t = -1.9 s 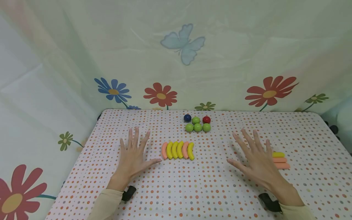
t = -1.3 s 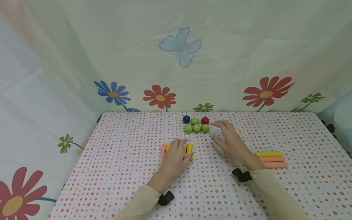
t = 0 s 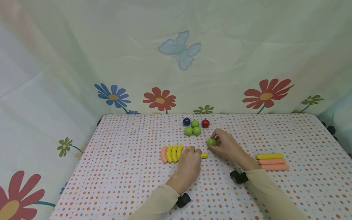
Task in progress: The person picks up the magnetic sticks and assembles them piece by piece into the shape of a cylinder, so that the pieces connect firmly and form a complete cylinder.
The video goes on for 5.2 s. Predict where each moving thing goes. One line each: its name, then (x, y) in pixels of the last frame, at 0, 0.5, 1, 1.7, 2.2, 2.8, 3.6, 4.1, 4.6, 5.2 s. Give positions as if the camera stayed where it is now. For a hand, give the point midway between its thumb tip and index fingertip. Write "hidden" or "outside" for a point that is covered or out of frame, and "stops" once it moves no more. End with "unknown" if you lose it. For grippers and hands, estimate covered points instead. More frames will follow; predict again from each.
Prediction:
green magnetic ball: (212, 142) (217, 150) (209, 152) (213, 154) (214, 154) (214, 154) (216, 159) (216, 161) (215, 164) (217, 161)
green magnetic ball: (189, 131) (189, 131) (189, 131) (189, 131) (189, 131) (189, 131) (190, 131) (189, 135) (185, 155) (190, 158)
pink curved magnetic stick: (186, 148) hidden hidden (188, 149) (176, 148) hidden hidden hidden hidden (170, 150)
yellow curved magnetic stick: (168, 154) (168, 154) (168, 154) (165, 153) (161, 153) (155, 153) stops
pink curved magnetic stick: (163, 155) (163, 155) (163, 155) (161, 154) (150, 155) stops
left hand: (206, 157) (202, 155) (203, 155) (194, 151) (181, 148) (194, 135) (198, 132) (197, 135) (196, 157) (200, 160)
right hand: (218, 143) (222, 152) (215, 153) (218, 155) (219, 155) (219, 155) (219, 160) (220, 162) (220, 165) (222, 162)

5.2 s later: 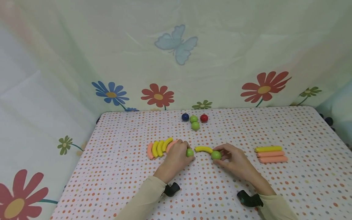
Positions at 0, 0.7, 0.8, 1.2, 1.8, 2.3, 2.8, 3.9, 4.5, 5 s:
green magnetic ball: (216, 156) (215, 156) (215, 156) (212, 158) (215, 164) (225, 162) (225, 162) (221, 163) (225, 166) (229, 169)
green magnetic ball: (189, 153) (191, 150) (191, 150) (191, 150) (193, 151) (204, 146) (205, 146) (202, 145) (207, 147) (211, 148)
yellow curved magnetic stick: (204, 149) (203, 148) (203, 148) (203, 149) (205, 151) (216, 148) (217, 148) (212, 147) (217, 150) (221, 153)
pink curved magnetic stick: (170, 146) (170, 146) (170, 146) (170, 146) (170, 146) (176, 143) (187, 150) (194, 147) (199, 150) (199, 150)
left hand: (200, 155) (202, 151) (202, 151) (202, 151) (201, 151) (184, 145) (195, 151) (202, 148) (203, 136) (207, 128)
right hand: (221, 156) (220, 156) (220, 156) (216, 150) (211, 151) (223, 149) (224, 148) (219, 148) (223, 150) (227, 153)

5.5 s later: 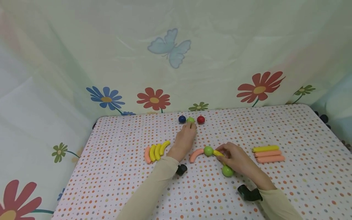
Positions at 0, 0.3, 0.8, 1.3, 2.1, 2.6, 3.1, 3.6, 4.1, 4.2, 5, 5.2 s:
green magnetic ball: (228, 171) (228, 171) (228, 171) (225, 169) (223, 171) (220, 169) (219, 174) (209, 177) (207, 178) (207, 178) (197, 174) (189, 170)
green magnetic ball: (189, 138) (189, 141) (190, 163) (187, 152) (186, 152) (186, 152) (185, 152) (185, 146) stops
yellow curved magnetic stick: (219, 154) (218, 153) (218, 152) (218, 152) (221, 158) (222, 163) (219, 162) (214, 164) (213, 165) (213, 165) (204, 172) (196, 171)
pink curved magnetic stick: (196, 153) (196, 153) (196, 153) (197, 145) (196, 146) (195, 146) (195, 146) (196, 144) stops
yellow curved magnetic stick: (163, 147) (163, 147) (163, 147) (163, 147) (163, 147) (171, 145) (175, 151) (175, 154) (179, 149) stops
left hand: (202, 131) (197, 140) (199, 164) (197, 153) (194, 151) (178, 146) (183, 152) (184, 155) (188, 150) stops
right hand: (224, 155) (224, 153) (223, 153) (224, 153) (211, 147) (205, 147) (207, 148) (208, 148) (209, 146) (208, 148) (201, 176) (194, 171)

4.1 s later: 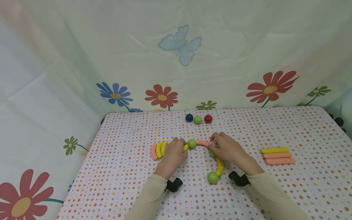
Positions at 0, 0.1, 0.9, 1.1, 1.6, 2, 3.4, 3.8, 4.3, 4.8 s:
green magnetic ball: (213, 177) (213, 177) (203, 173) (195, 168) (185, 166) stops
green magnetic ball: (212, 153) (212, 154) (214, 152) (214, 153) (212, 157) hidden (211, 161) stops
yellow curved magnetic stick: (220, 165) (220, 165) (211, 171) (202, 170) (201, 170) stops
yellow curved magnetic stick: (185, 147) (185, 148) (184, 149) (184, 149) (185, 147) (185, 148) (184, 157) (183, 158) (185, 152) (186, 150)
left hand: (194, 149) (194, 149) (195, 148) (195, 147) (193, 146) (195, 148) (205, 143) (205, 144) (194, 147) (195, 151)
right hand: (216, 146) (215, 147) (207, 175) (200, 170) (192, 167) (197, 156) (217, 164) (216, 164) (235, 153) (275, 150)

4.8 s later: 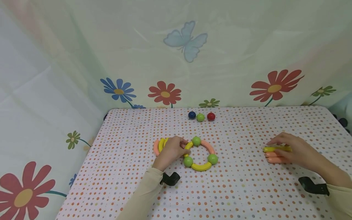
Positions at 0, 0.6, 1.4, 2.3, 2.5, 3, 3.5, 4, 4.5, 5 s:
yellow straight magnetic stick: (277, 149) (271, 146) (200, 128) (197, 131) stops
pink straight magnetic stick: (273, 155) (273, 155) (273, 155) (273, 155) (273, 155) (273, 155) (278, 152) (264, 149) (223, 147) (216, 151)
right hand: (278, 149) (273, 147) (208, 125) (207, 130) (215, 130) (269, 150) (286, 152) (270, 151) (230, 150) (222, 152)

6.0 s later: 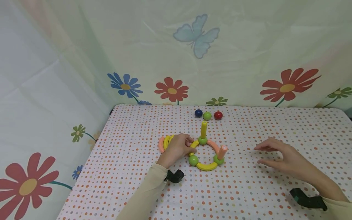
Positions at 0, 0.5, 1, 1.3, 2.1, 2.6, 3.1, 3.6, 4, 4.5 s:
pink straight magnetic stick: (293, 164) (293, 163) (292, 163) (273, 153) (190, 144) (190, 151) (191, 152) stops
left hand: (203, 146) (214, 134) (211, 137) (204, 143) stops
right hand: (265, 156) (291, 164) (295, 162) (276, 153) (197, 147) (196, 153) (197, 153) (226, 132) (228, 117) (224, 118)

